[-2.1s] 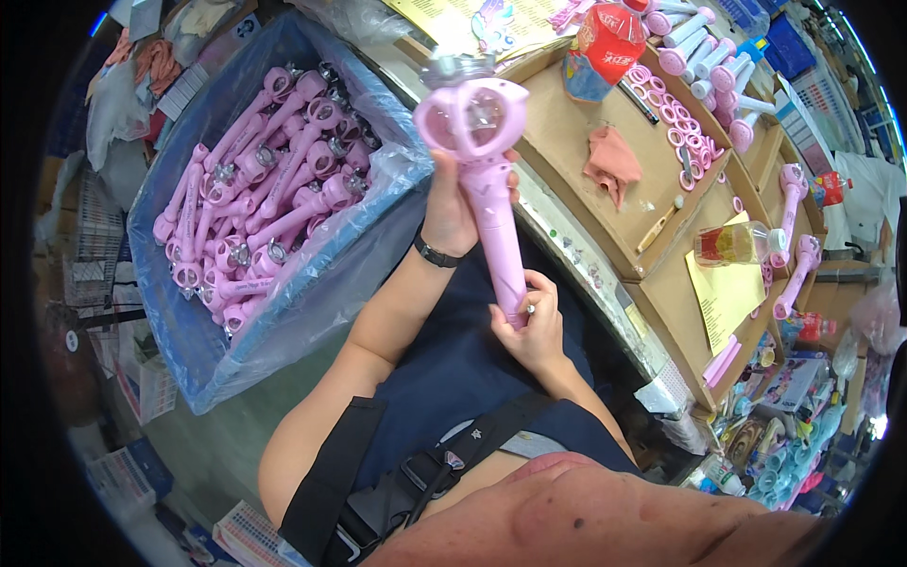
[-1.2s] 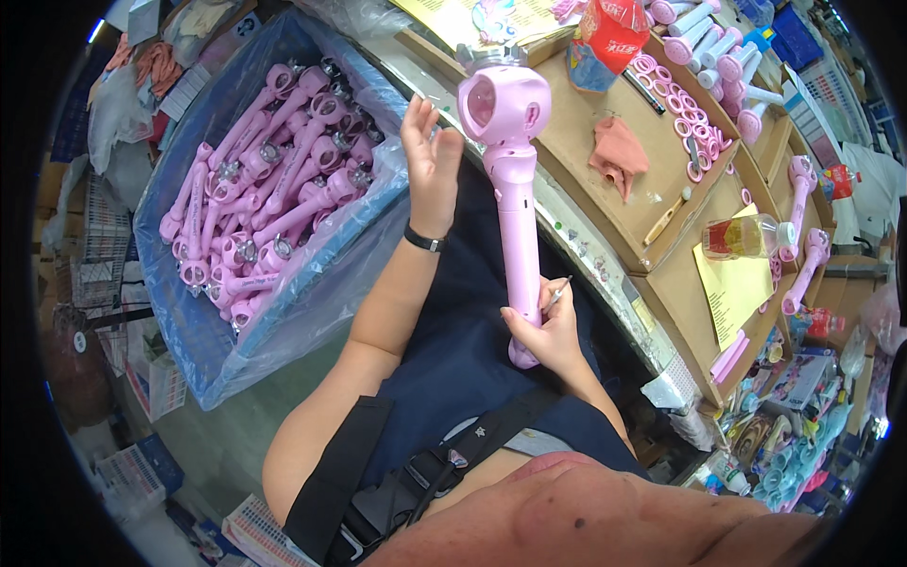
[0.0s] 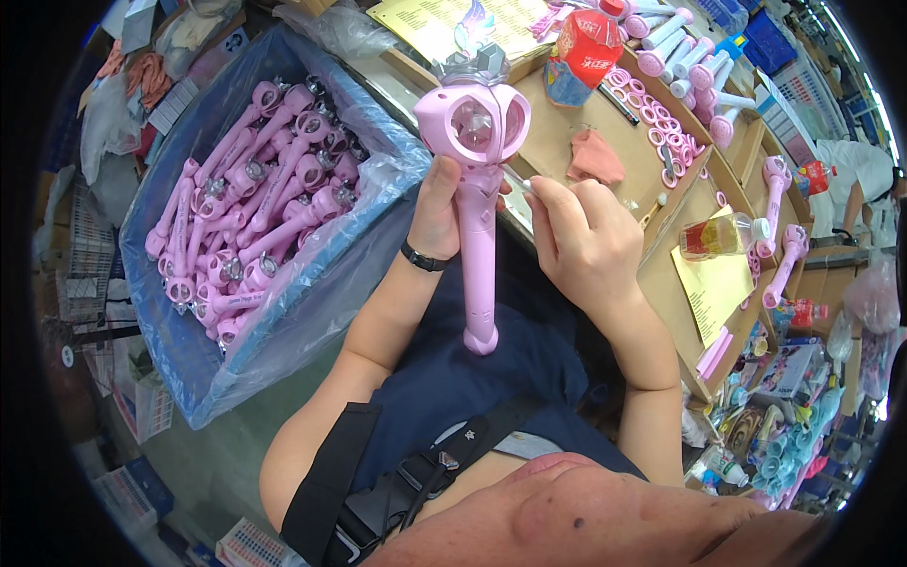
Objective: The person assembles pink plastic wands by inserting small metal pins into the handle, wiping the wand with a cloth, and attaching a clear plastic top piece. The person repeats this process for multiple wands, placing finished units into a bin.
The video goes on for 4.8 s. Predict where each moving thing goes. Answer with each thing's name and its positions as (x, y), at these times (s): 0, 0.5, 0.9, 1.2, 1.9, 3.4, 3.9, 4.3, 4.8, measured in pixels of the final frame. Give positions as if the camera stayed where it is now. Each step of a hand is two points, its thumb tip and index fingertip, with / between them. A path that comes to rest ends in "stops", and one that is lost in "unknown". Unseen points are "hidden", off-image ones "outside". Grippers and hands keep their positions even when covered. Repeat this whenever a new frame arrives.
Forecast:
pink plastic toy wand: (478, 203) (482, 204) (482, 204) (483, 203) (504, 210) (521, 273) (508, 194) (510, 200) (520, 210)
slim metal screwdriver: (520, 183) (525, 186) (537, 190) (543, 199) (549, 238) hidden (541, 299) (531, 301) (616, 210)
left hand: (441, 157)/(483, 146) (456, 167)/(486, 143) (483, 177)/(475, 147) (505, 197)/(474, 154) (527, 233)/(496, 170) (505, 296)/(488, 221) (497, 176)/(533, 163) (526, 204)/(525, 181) (530, 223)/(537, 195)
right hand: (537, 199)/(541, 185) (538, 202)/(543, 189) (548, 201)/(555, 191) (554, 208)/(560, 204) (561, 228)/(553, 242) (548, 286)/(551, 288) (495, 297)/(535, 290) (489, 300)/(527, 290) (568, 207)/(588, 209)

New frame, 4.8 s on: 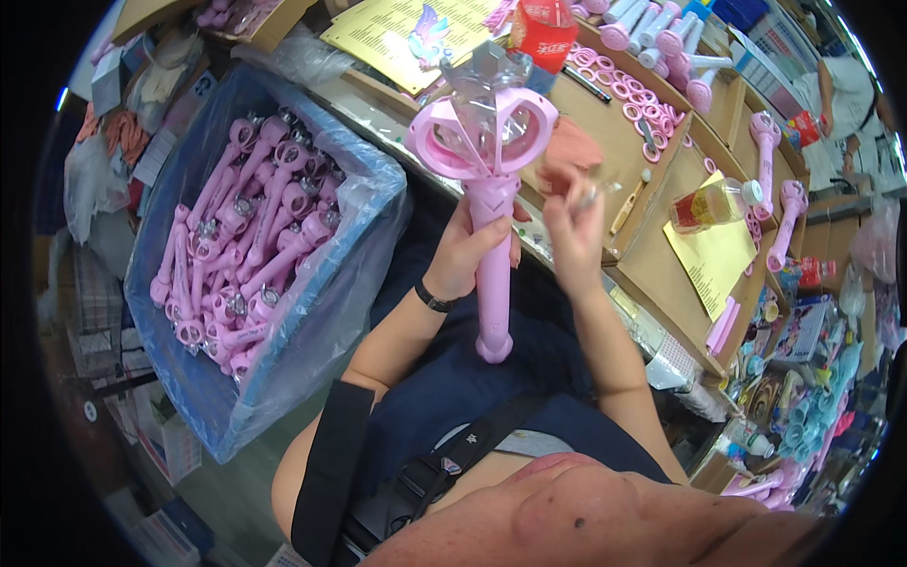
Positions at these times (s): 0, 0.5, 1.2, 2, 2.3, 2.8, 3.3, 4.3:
pink plastic toy wand: (492, 213) (444, 201) (430, 220) (450, 210) (452, 206) (464, 189) (459, 199) (463, 204)
slim metal screwdriver: (591, 197) (509, 299) (509, 320) (504, 192) (497, 191) (512, 215) (509, 211) (501, 305)
left hand: (503, 224)/(508, 194) (372, 173)/(461, 143) (336, 175)/(444, 110) (411, 157)/(441, 125) (445, 170)/(423, 125) (509, 225)/(418, 143) (496, 223)/(429, 150) (476, 215)/(474, 179)
right hand: (541, 202)/(563, 200) (456, 325)/(494, 295) (472, 339)/(497, 318) (514, 205)/(521, 188) (511, 207)/(516, 191) (520, 213)/(501, 237) (512, 231)/(514, 217) (461, 313)/(492, 300)

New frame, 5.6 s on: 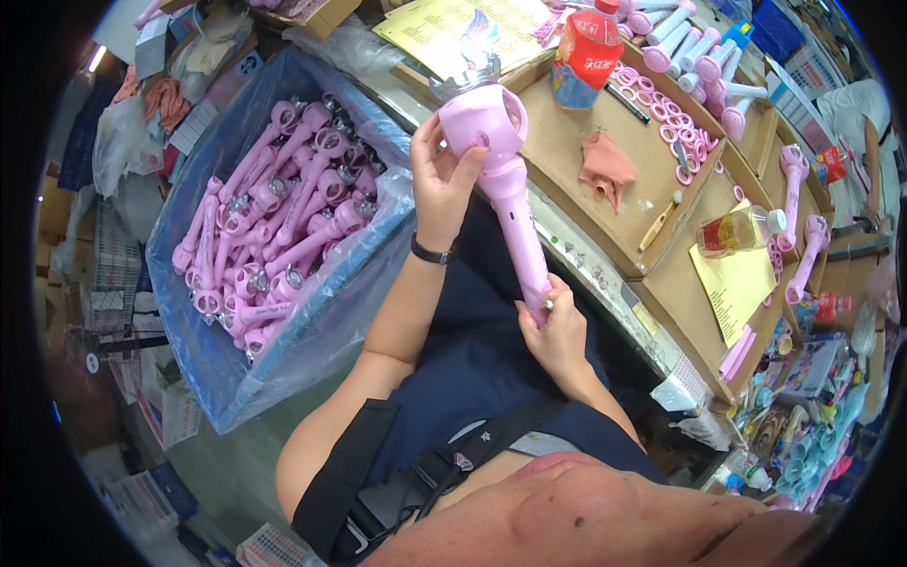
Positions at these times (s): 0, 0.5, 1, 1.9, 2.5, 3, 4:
pink plastic toy wand: (509, 196) (500, 212) (461, 208) (578, 256) (574, 261) (576, 260) (569, 257)
slim metal screwdriver: (547, 303) (556, 302) (702, 284) (697, 279) stops
small dark scraper blade: hidden hidden hidden (631, 303) (560, 311) (571, 299) (584, 261)
left hand: (473, 149)/(439, 113) (448, 157)/(492, 133) (380, 148)/(481, 110) (572, 268)/(584, 266) (541, 259)/(566, 293) (545, 260)/(568, 291) (537, 254)/(573, 291)
right hand: (520, 307)/(549, 294) (510, 317)/(534, 297) (700, 285)/(700, 298) (619, 317)/(639, 299) (571, 319)/(577, 310) (579, 307)/(587, 301) (591, 275)/(599, 268)

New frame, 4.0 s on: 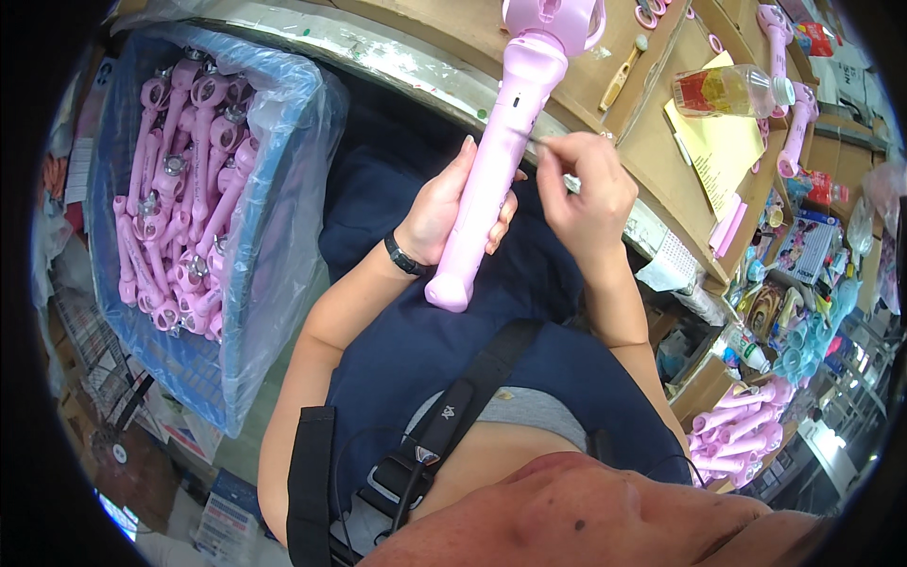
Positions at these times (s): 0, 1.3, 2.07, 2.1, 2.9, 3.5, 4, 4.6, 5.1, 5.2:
pink plastic toy wand: (506, 135) (500, 133) (505, 129) (505, 128) (508, 128) (533, 96) (560, 108) (572, 123) stops
small dark scraper blade: (527, 139) (508, 155) (592, 70) (600, 62) (562, 88) (566, 133) (624, 175) (579, 202) hidden hidden
left hand: (462, 139)/(521, 178) (462, 141)/(513, 181) (460, 143)/(512, 185) (462, 144)/(513, 184) (463, 142)/(516, 184) (528, 194)/(509, 125) (488, 183)/(517, 203) (538, 227)/(534, 210) (543, 228)/(545, 206) (543, 223)/(548, 201)
right hand: (542, 156)/(551, 148) (520, 169)/(529, 159) (569, 103)/(578, 96) (595, 77)/(610, 70) (573, 92)/(584, 90) (569, 141)/(563, 127) (623, 174)/(630, 175) (578, 212)/(581, 206) (526, 259)/(541, 247) (530, 257)/(540, 246)

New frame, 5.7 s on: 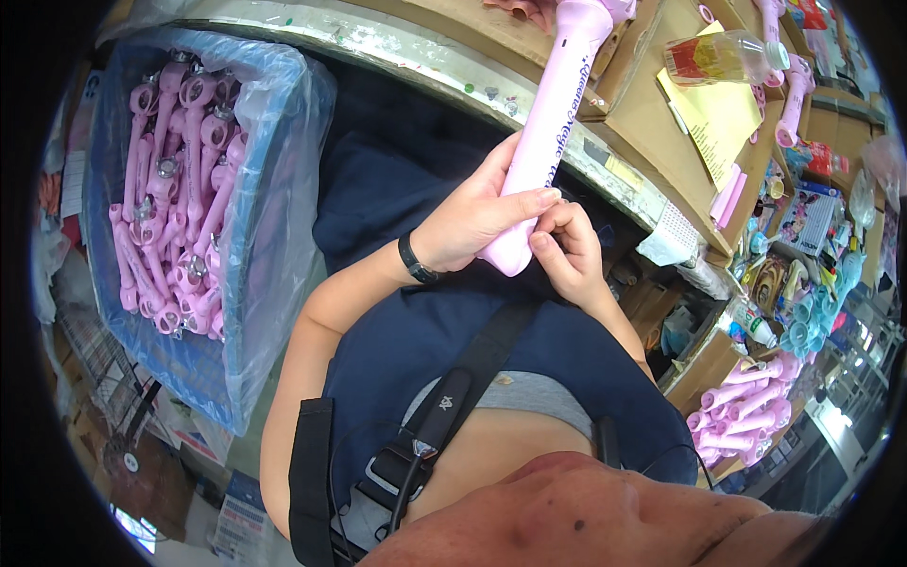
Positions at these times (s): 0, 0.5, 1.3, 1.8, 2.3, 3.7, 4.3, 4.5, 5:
pink plastic toy wand: (560, 92) (553, 90) (539, 81) (539, 80) (538, 81) (533, 78) (543, 36) (546, 24) (540, 31)
small dark scraper blade: hidden hidden (545, 237) (531, 228) (528, 236) (571, 197) hidden hidden hidden
left hand: (547, 193)/(546, 143) (545, 181)/(536, 124) (518, 150)/(517, 99) (514, 146)/(515, 97) (511, 145)/(513, 98) (494, 139)/(507, 100) (475, 124)/(503, 112) (457, 88)/(493, 101) (424, 87)/(447, 104)
right hand: (531, 239)/(539, 233) (536, 234)/(538, 233) (561, 249)/(573, 241) (535, 237)/(547, 234) (533, 233)/(548, 235) (578, 193)/(588, 190) (669, 154)/(683, 146) (693, 126)/(708, 115) (694, 125)/(699, 110)

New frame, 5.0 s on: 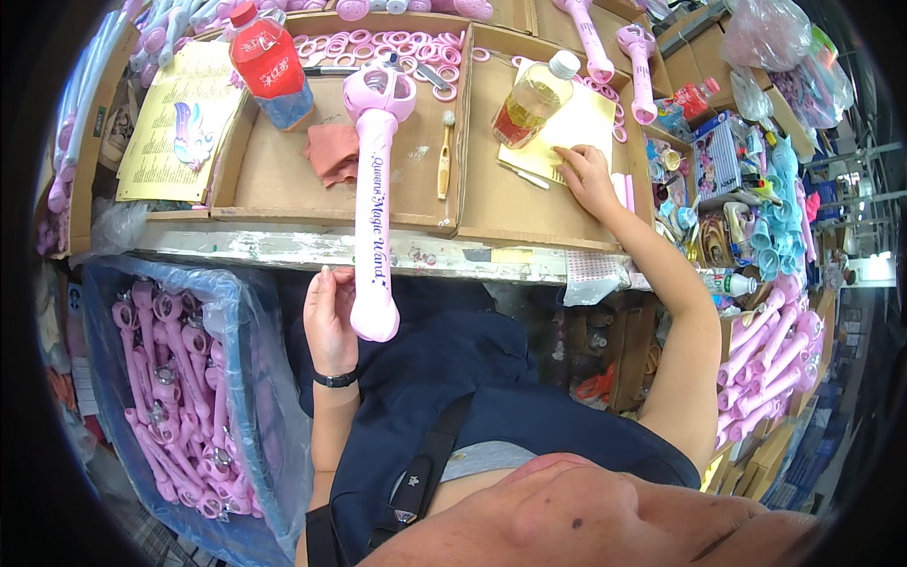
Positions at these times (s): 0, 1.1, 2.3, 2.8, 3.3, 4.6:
left hand: (323, 273)/(344, 278) (338, 259)/(351, 260) (342, 265)/(353, 262) (338, 270)/(350, 267) (333, 272)/(347, 269) unknown
right hand: (562, 168)/(559, 151) (566, 168)/(559, 154) (559, 174)/(564, 152) (563, 180)/(577, 157) (564, 181)/(574, 157) (569, 179)/(572, 175)

